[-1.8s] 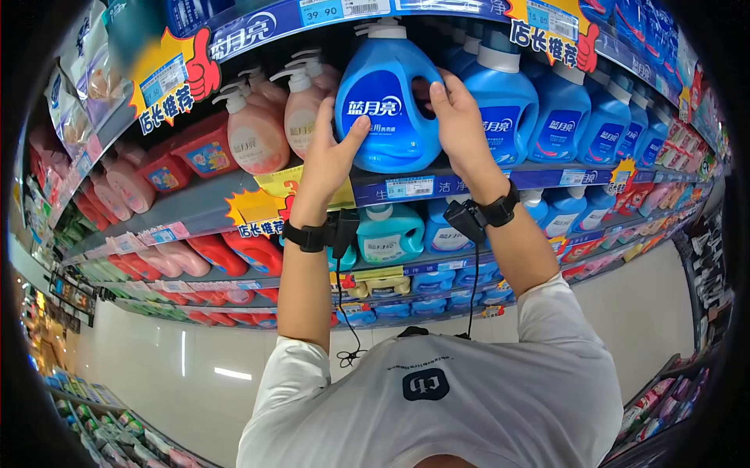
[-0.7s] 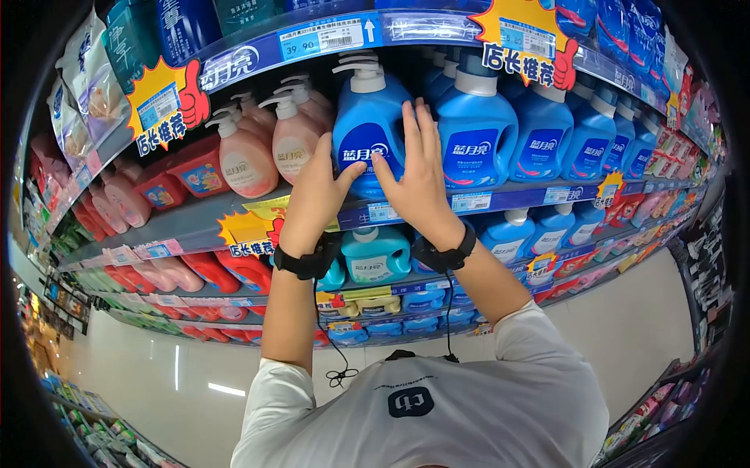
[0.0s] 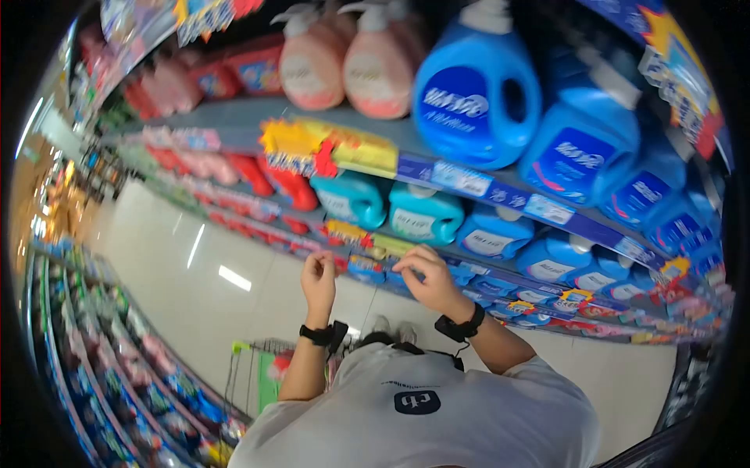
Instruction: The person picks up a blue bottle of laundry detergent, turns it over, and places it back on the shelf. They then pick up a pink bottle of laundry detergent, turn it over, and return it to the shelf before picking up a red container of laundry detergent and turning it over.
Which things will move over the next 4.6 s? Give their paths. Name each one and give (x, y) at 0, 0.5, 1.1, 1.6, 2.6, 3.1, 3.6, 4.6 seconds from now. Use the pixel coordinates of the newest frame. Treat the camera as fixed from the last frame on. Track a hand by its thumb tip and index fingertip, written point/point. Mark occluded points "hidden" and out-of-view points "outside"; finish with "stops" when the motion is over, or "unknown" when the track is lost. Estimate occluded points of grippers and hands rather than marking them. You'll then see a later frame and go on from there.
wire shopping cart with green corners: (260, 386) (260, 386) (271, 455) (267, 444) (242, 379) (243, 367) (242, 380) (242, 380)
pink pump bottle of detergent: hidden hidden (261, 346) (261, 346) (261, 346) (261, 346) (261, 346) (237, 352)
left hand: (330, 256)/(331, 255) (261, 360)/(262, 355) (312, 462)/(315, 464) (308, 457)/(314, 460) (273, 397)/(279, 401) (271, 385)/(276, 391) (238, 356)/(228, 354) (229, 356)/(224, 351)
right hand: (405, 269)/(400, 268) (316, 345)/(313, 341) (308, 391)/(308, 388) (302, 378)/(305, 376) (269, 307)/(273, 305) (268, 294)/(273, 294) (238, 331)/(235, 331) (242, 353)/(227, 336)

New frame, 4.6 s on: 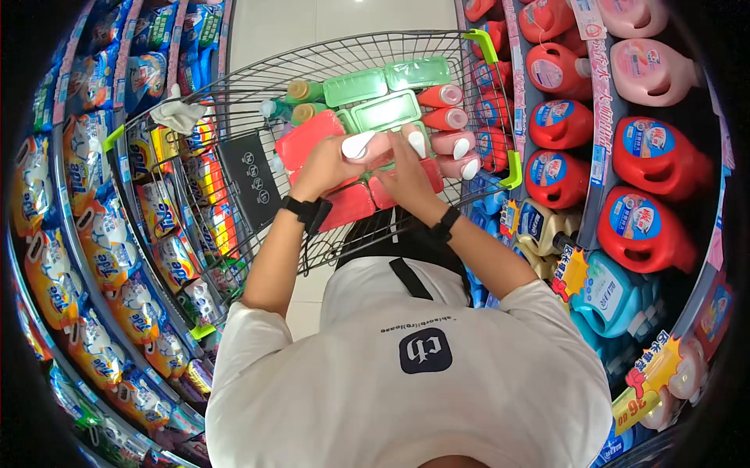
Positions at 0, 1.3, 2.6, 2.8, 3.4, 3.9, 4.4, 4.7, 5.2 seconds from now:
pink pump bottle of detergent: (366, 150) (540, 201) (634, 275) (633, 275) (624, 279) (598, 254) (603, 284) (609, 285) (585, 273)
left hand: (365, 166)/(362, 143) (457, 325)/(540, 219) (591, 386)/(628, 288) (581, 398)/(621, 297) (577, 394)/(616, 332) (583, 368)/(606, 279) (572, 418)/(610, 332) (577, 378)/(613, 308) (563, 381)/(617, 283)
right hand: (378, 173)/(393, 133) (604, 310)/(634, 236) (660, 354)/(674, 307) (660, 353)/(673, 304) (638, 369)/(679, 291) (650, 297)/(623, 259) (646, 318)/(629, 291) (638, 359)/(642, 303) (623, 369)/(656, 274)

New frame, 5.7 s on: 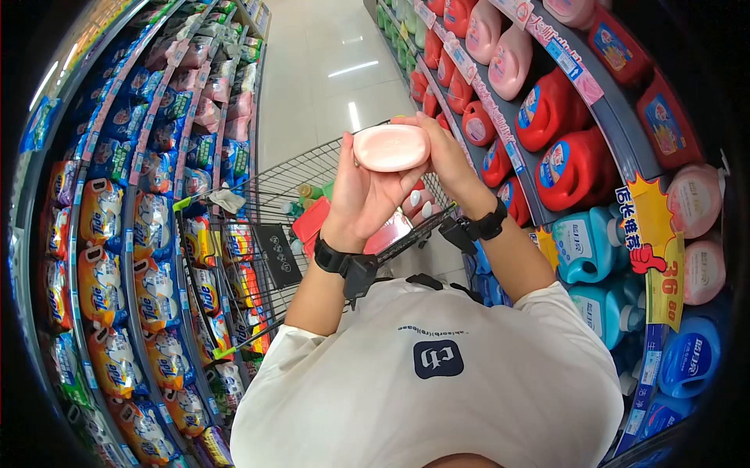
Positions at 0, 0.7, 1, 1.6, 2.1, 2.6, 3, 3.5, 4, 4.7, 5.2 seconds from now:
pink pump bottle of detergent: (390, 147) (393, 146) (478, 147) (674, 280) (710, 295) (717, 273) (705, 279) (701, 284) (705, 277) stops
left hand: (348, 134)/(404, 124) (356, 166)/(390, 143) (436, 147)/(455, 126) (663, 260)/(669, 237) (717, 268)/(706, 271) (720, 255)/(720, 246) (699, 260)/(704, 250) (698, 267)/(701, 254) (649, 224)/(653, 219) (330, 213)/(339, 214) (338, 213)/(337, 214)
right hand: (423, 113)/(395, 125) (411, 151)/(414, 107) (490, 170)/(514, 115) (667, 303)/(695, 280) unknown

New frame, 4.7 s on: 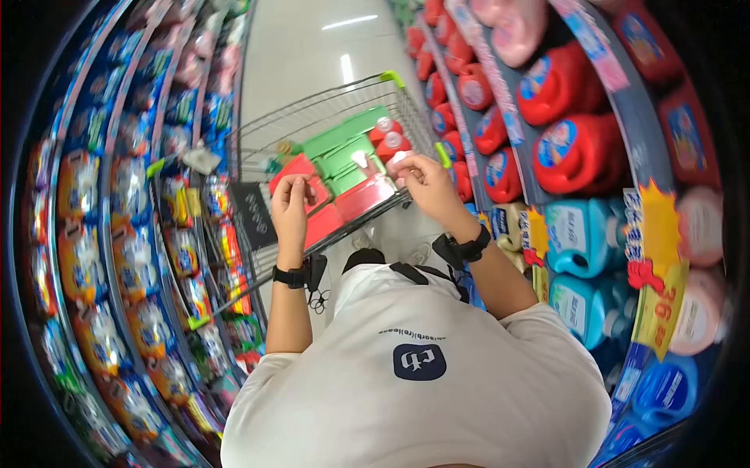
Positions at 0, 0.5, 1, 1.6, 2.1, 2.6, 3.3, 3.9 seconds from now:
pink pump bottle of detergent: (368, 165) (368, 165) (367, 163) (365, 163) (330, 120) (251, 63) (251, 73) (258, 67)
left hand: (300, 179)/(309, 179) (314, 174)/(313, 174) (354, 170)/(364, 147) (359, 170)/(359, 156) (328, 132)/(322, 118) (220, 57)/(240, 61) (210, 67)/(237, 74) (215, 63)/(243, 76)
right hand: (408, 173)/(400, 169) (374, 174)/(381, 160) (367, 186)/(367, 155) (363, 175)/(368, 164) (331, 117)/(335, 107) (266, 22)/(258, 39) (281, 43)/(268, 39) (282, 55)/(285, 36)

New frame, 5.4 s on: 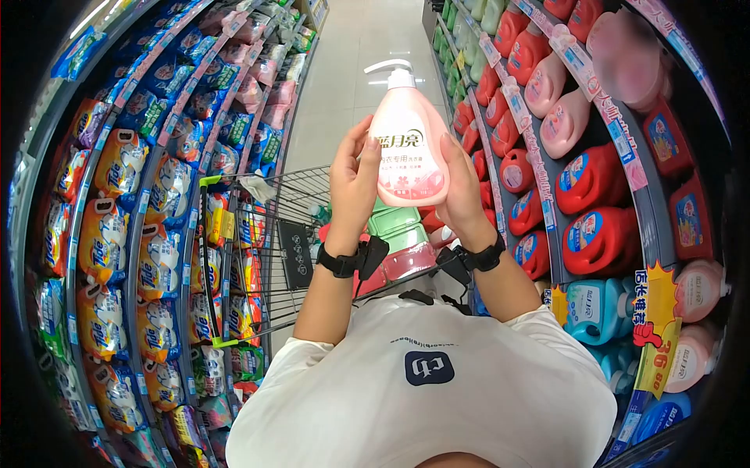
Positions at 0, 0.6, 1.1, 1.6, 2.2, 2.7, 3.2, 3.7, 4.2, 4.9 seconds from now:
pink pump bottle of detergent: (408, 143) (409, 161) (405, 165) (409, 147) (544, 193) (637, 274) (670, 303) (704, 279) (709, 272) (696, 285)
left hand: (375, 139)/(372, 117) (370, 136)/(385, 125) (361, 136)/(385, 145) (391, 166)/(376, 119) (544, 207)/(537, 151) (641, 287)/(648, 237) (676, 313)/(688, 273) (710, 283)/(719, 260) (710, 278)/(722, 251) (689, 292)/(703, 268)
right hand: (446, 137)/(419, 128) (445, 140)/(411, 141) (445, 136)/(400, 156) (417, 166)/(427, 123) (550, 225)/(581, 179) (640, 305)/(669, 279) (674, 331)/(694, 324) (710, 305)/(717, 307) (711, 297)/(716, 307) (694, 308)/(714, 314)

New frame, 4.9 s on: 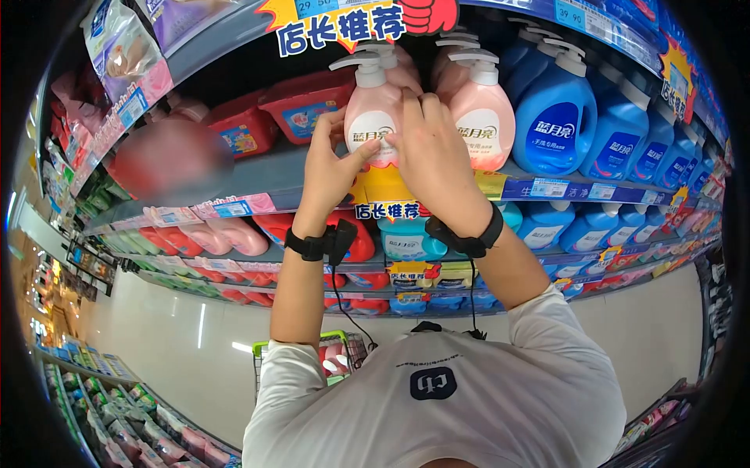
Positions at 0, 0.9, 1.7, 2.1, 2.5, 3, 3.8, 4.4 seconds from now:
wire shopping cart with green corners: (312, 367) (312, 367) (312, 367) outside outside (268, 460) (238, 436) (250, 438)
left hand: (377, 142)/(353, 110) (322, 236)/(321, 234) (338, 401)/(342, 401) (360, 444)/(364, 447) (362, 456)/(370, 460) (328, 444)/(335, 447) (280, 439)/(285, 441) (247, 453)/(250, 452)
right hand: (395, 135)/(407, 91) (396, 273)/(387, 274) (367, 376)/(363, 373) (334, 390)/(334, 387) (330, 389)/(334, 385) (299, 375)/(304, 372) (256, 373)/(263, 369) (242, 385)/(244, 383)

